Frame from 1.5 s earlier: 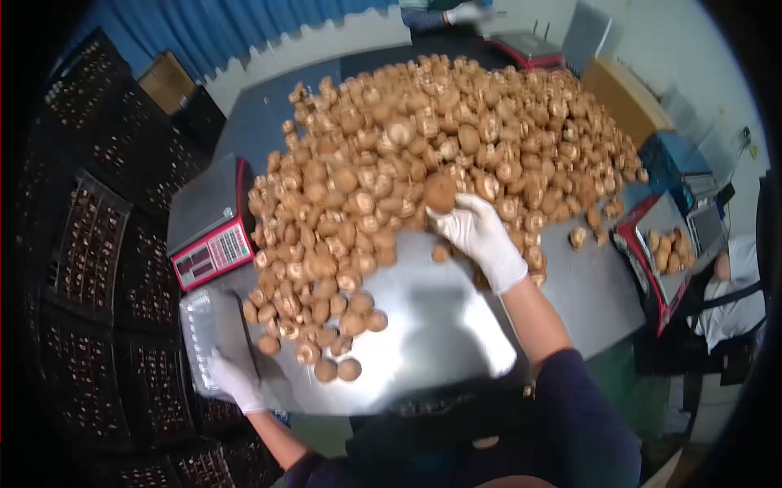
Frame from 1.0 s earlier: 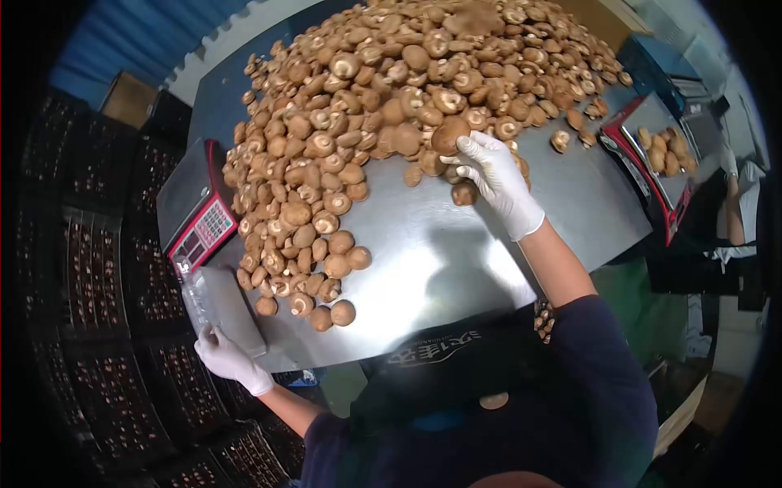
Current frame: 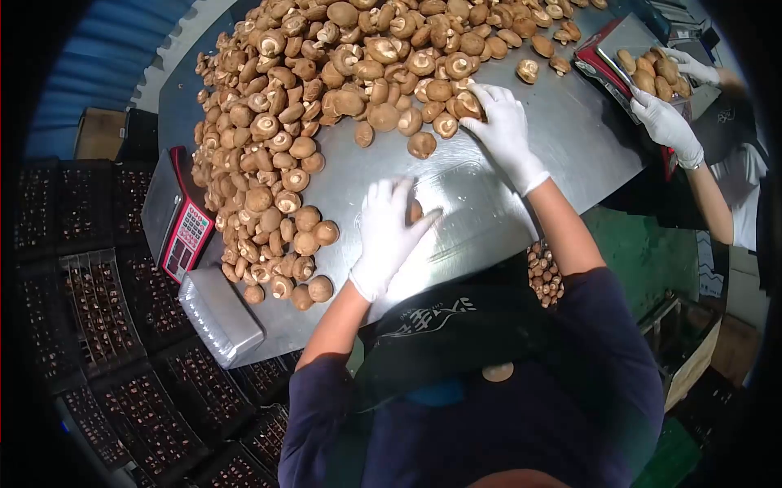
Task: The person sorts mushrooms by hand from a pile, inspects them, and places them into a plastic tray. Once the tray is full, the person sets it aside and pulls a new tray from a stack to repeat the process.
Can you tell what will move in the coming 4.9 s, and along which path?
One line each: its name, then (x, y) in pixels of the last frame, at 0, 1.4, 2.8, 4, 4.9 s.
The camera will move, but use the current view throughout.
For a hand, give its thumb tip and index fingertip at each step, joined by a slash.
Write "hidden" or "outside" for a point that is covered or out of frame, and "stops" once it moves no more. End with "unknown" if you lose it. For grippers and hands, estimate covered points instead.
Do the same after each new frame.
brown mushroom: (413, 211) (454, 196) (400, 220) stops
brown mushroom: hidden hidden (377, 210) (372, 231) (372, 231)
brown mushroom: hidden hidden hidden (350, 107) (384, 182)
left hand: (435, 214)/(414, 180) (452, 216)/(452, 188) (298, 286)/(291, 282) (352, 115)/(341, 108) (383, 174)/(394, 155)
right hand: (468, 111)/(472, 89) (483, 176)/(477, 164) (384, 227)/(374, 196) (449, 219)/(441, 185) (379, 105)/(382, 85)

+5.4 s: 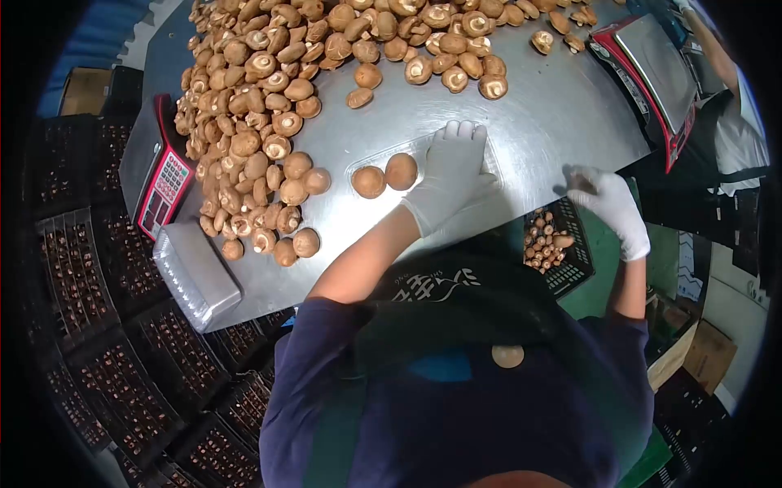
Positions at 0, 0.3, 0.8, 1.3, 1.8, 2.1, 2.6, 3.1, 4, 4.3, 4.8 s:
brown mushroom: (445, 141) (470, 153) stops
brown mushroom: hidden hidden (422, 89) (379, 208) stops
brown mushroom: (492, 87) (492, 86) (513, 92) (451, 185) hidden hidden hidden hidden hidden hidden hidden
small brown mushroom: (359, 98) (359, 98) (359, 98) (359, 98) (359, 98) (357, 95) (413, 198) stops
brown mushroom: hidden hidden hidden hidden hidden hidden (405, 109) (435, 200) hidden hidden (436, 196)
brown mushroom: hidden hidden hidden hidden hidden hidden hidden hidden (432, 168) (463, 192) (458, 190)
brown mushroom: hidden hidden hidden hidden hidden hidden hidden hidden (479, 135) (487, 181) (484, 177)
left hand: (486, 167)/(482, 138) (432, 73)/(426, 50) (423, 105)/(427, 67) (394, 223)/(367, 198) (348, 162)/(338, 144) (366, 96)/(347, 87) (413, 213)/(414, 189) (375, 73)/(358, 68) (441, 191)/(432, 144) (469, 212)/(461, 172) (365, 110)/(359, 96)
right hand: (568, 197)/(570, 177) (487, 91)/(506, 75) (514, 108)/(507, 72) (459, 205)/(456, 176) (540, 232)/(541, 206) (424, 91)/(414, 75) (414, 120)/(396, 93) (445, 208)/(430, 183) (489, 151)/(490, 129) (495, 196)/(499, 177) (457, 84)/(462, 71)

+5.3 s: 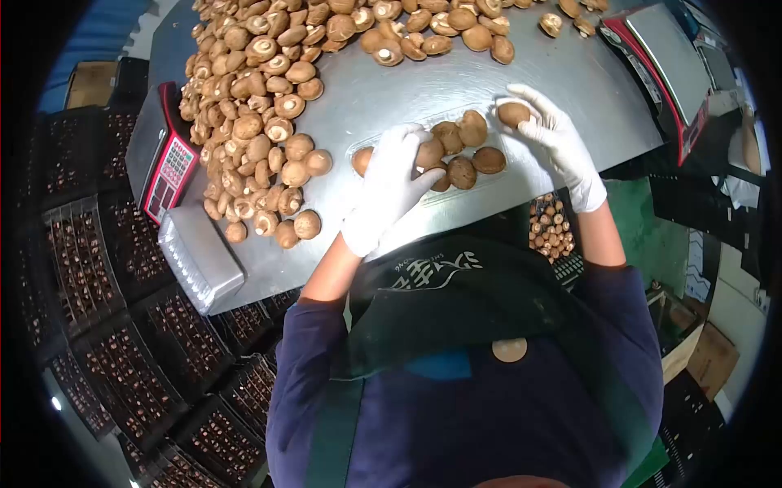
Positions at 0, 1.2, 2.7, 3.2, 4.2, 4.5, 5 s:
clear plastic tray: (430, 156) (642, 55) (671, 48) (671, 48) hidden hidden hidden
clear plastic tray: hidden hidden (185, 264) (195, 256) (431, 156) stops
brown mushroom: (364, 161) (605, 17) hidden hidden hidden hidden hidden
brown mushroom: (447, 137) (652, 44) hidden hidden hidden hidden hidden
brown mushroom: (472, 128) (671, 43) hidden hidden hidden hidden hidden
brown mushroom: (439, 179) (655, 67) hidden hidden hidden hidden hidden
brown mushroom: (462, 172) (668, 74) hidden hidden hidden hidden hidden
brown mushroom: (489, 160) (680, 80) hidden hidden hidden hidden hidden
brown mushroom: (513, 115) (690, 62) hidden hidden hidden hidden hidden
brown mushroom: hidden hidden hidden (421, 52) (523, 126) hidden hidden
brown mushroom: hidden hidden hidden hidden (391, 58) (398, 53) (364, 97)
left hand: (433, 169)/(430, 139) (594, 27)/(587, 22) (277, 169)/(261, 157) (202, 254)/(198, 259) (406, 114)/(404, 97) (401, 66)/(394, 40) (376, 114)/(370, 75)
right hand: (519, 121)/(507, 93) (688, 56)/(678, 60) (432, 90)/(428, 65) (413, 69)/(421, 40) (534, 127)/(514, 117) (561, 134)/(558, 126) (434, 79)/(423, 50)

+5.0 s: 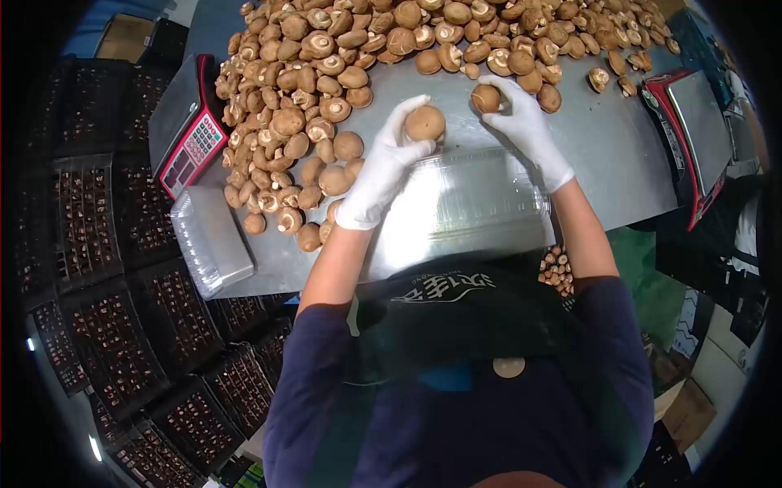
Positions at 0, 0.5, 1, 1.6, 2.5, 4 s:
brown mushroom: (425, 123) (448, 181) (424, 182) (417, 183) (427, 195) (432, 183)
cracked brown mushroom: (486, 98) (518, 137) hidden hidden hidden hidden
left hand: (432, 142)/(431, 101) (452, 202)/(449, 167) (419, 199)/(424, 161) (452, 66)/(455, 45) (430, 201)/(422, 182) (439, 185)/(450, 162)
right hand: (486, 116)/(481, 85) (518, 159)/(514, 121) (572, 238)/(566, 208) (477, 173)/(476, 137) (552, 112)/(573, 88) (481, 181)/(475, 175)

